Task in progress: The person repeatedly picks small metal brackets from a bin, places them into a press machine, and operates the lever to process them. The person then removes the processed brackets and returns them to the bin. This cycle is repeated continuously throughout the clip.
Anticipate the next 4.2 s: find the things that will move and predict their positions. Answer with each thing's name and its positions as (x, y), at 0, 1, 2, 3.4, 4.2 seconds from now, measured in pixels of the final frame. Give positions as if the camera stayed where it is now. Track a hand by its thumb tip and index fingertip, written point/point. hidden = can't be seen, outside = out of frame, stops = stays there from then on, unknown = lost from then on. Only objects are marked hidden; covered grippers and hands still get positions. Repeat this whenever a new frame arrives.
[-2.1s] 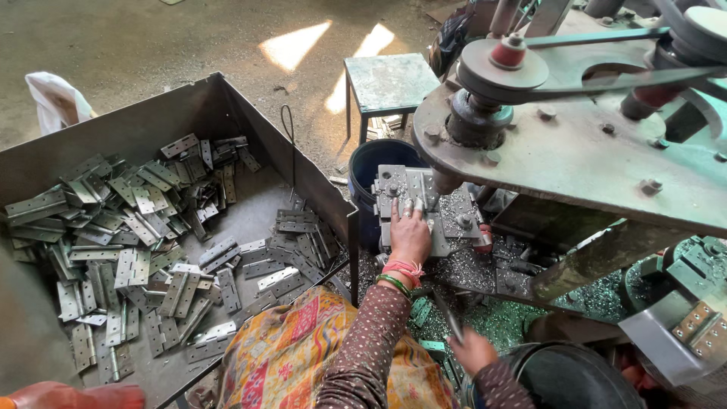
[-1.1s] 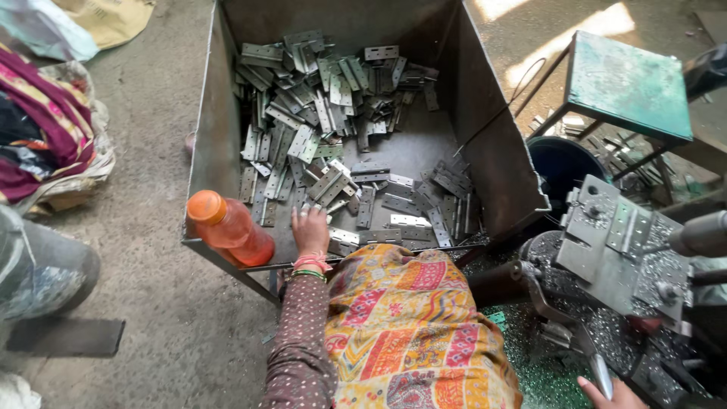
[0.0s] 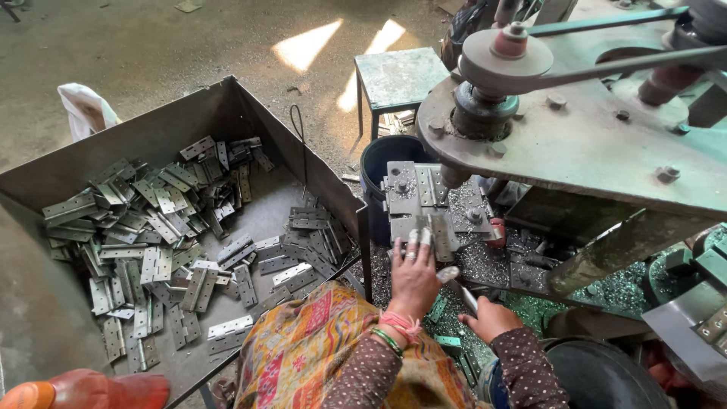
metal press lever: (468, 298) (466, 315) (468, 305) (473, 296) (464, 320)
steel hinge bracket: (436, 234) (433, 209) (430, 187) (421, 212) (436, 218)
left hand: (451, 267)/(429, 237) (437, 227)/(431, 211) (429, 217)/(428, 213) (422, 230)/(412, 207) (436, 242)/(431, 228)
right hand: (460, 316)/(483, 311) (462, 328)/(478, 327) (463, 324)/(481, 327) (464, 310)/(484, 308) (456, 334)/(470, 331)

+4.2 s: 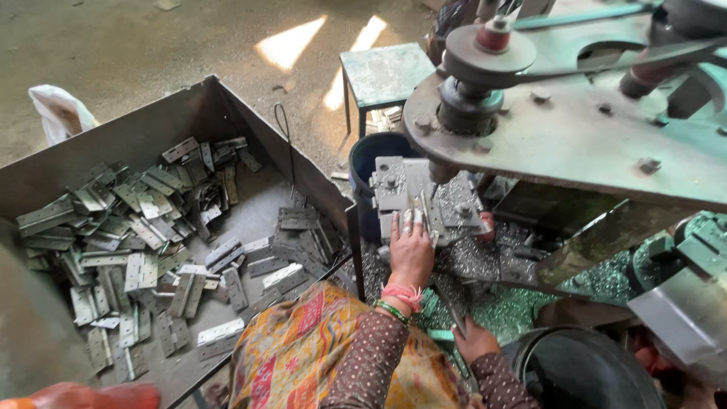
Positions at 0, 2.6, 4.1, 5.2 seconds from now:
steel hinge bracket: (425, 215) (418, 180) (418, 180) hidden
steel hinge bracket: (173, 334) (164, 341) (425, 216) (422, 197)
left hand: (426, 238)/(420, 224) (188, 341)/(171, 338) (427, 241)/(421, 222) (425, 226)/(421, 222)

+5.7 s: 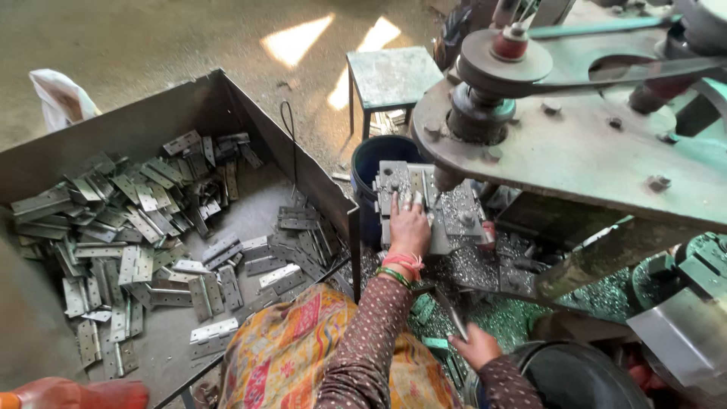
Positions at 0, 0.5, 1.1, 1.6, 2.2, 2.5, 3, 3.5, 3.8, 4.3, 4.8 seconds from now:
metal press lever: (457, 322) (459, 294) (460, 291) (458, 289) (457, 300) (454, 314) (456, 316) (461, 320) (471, 293) (474, 295) (464, 294)
steel hinge bracket: (423, 187) (445, 255) (421, 220) (431, 218) (428, 203) (426, 197) (427, 191) (427, 187) (422, 182) stops
steel hinge bracket: (207, 297) (207, 297) (207, 297) (207, 297) (207, 297) (207, 297) (207, 297) (207, 297) (207, 297) (207, 288) (276, 252)
left hand: (426, 218)/(422, 216) (437, 269)/(437, 254) (417, 237)/(407, 215) (429, 236)/(424, 217) (430, 227)/(423, 217) (427, 233)/(423, 226) (427, 228)/(422, 218) (432, 231)/(428, 226) (328, 266)/(318, 248) (212, 301)/(195, 288) (280, 257)/(262, 249)
right hand: (448, 327)/(461, 324) (470, 291)/(479, 280) (470, 294)/(480, 284) (463, 298)/(476, 289) (453, 325)/(469, 321) (447, 329)/(461, 326) (448, 331)/(461, 328) (452, 331)/(467, 330) (474, 306)/(489, 296) (477, 295)/(489, 290) (466, 302)/(476, 297)

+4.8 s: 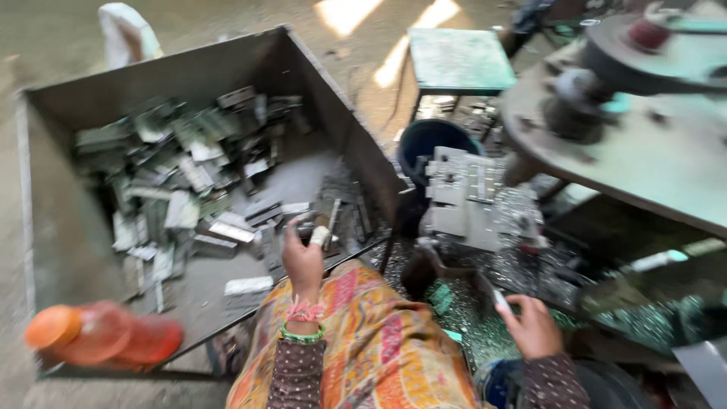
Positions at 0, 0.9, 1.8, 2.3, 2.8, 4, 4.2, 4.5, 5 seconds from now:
metal press lever: (499, 299) (491, 309) (483, 320) (482, 319) (481, 321) (501, 302) (499, 304) (500, 305) (484, 316)
steel hinge bracket: (316, 226) (479, 218) (480, 201) (477, 186) (477, 179) (478, 216) (469, 218) (467, 218) (475, 214)
left hand: (321, 231)/(304, 221) (473, 236)/(468, 217) (475, 231)/(471, 219) (471, 226)/(467, 218) (472, 214)/(467, 210) (472, 224)/(469, 199) (461, 226)/(450, 205) (464, 244)/(462, 225) (474, 236)/(472, 217)
right hand: (501, 307)/(510, 304) (487, 318)/(498, 313) (475, 330)/(490, 331) (473, 332)/(487, 332) (471, 334)/(482, 336) (500, 308)/(513, 298) (500, 308)/(513, 299) (499, 309)/(511, 302) (479, 329)/(492, 321)

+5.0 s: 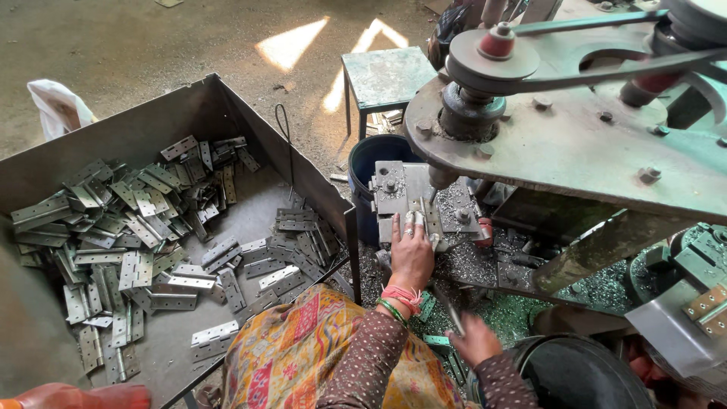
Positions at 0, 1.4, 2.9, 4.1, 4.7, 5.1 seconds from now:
metal press lever: (453, 315) (457, 307) (474, 301) (459, 310) (458, 318) (461, 305)
steel hinge bracket: (425, 218) (421, 193) (421, 180) stops
steel hinge bracket: (232, 291) (232, 291) (213, 286) (435, 219) (429, 218) (429, 215)
left hand: (423, 239)/(418, 222) (424, 231)/(419, 234) (244, 292)/(239, 282) (429, 243)/(425, 224) (431, 244)/(424, 232) (432, 236)/(426, 232)
right hand: (449, 328)/(461, 319) (452, 325)/(470, 324) (466, 317)/(483, 314) (456, 325)/(469, 324) (455, 330)/(469, 331) (456, 324)/(474, 324)

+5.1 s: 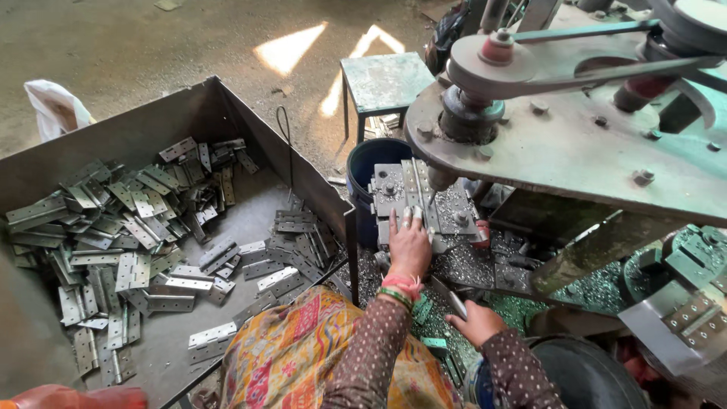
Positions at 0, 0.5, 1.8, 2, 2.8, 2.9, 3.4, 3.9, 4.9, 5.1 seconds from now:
metal press lever: (456, 303) (455, 304) (455, 313) (449, 324) (460, 301) (461, 299) (458, 300) (450, 323) stops
steel hinge bracket: (423, 212) (423, 203) (419, 189) (419, 191) (426, 216) (406, 219) (423, 235) (421, 214) (419, 202) (421, 193)
left hand: (426, 235)/(420, 231) (421, 229)/(418, 227) (420, 211)/(414, 216) (417, 214)/(414, 216) (432, 230)/(429, 222) (427, 232)/(428, 215) (432, 262)/(418, 237) (423, 236)/(416, 215) (422, 229)/(416, 227) (420, 233)/(415, 219)
right hand: (450, 322)/(468, 322) (451, 323)/(468, 324) (449, 326)/(462, 327) (443, 336)/(455, 335) (459, 304)/(471, 295) (459, 304)/(471, 296) (456, 306)/(467, 302) (447, 332)/(458, 327) stops

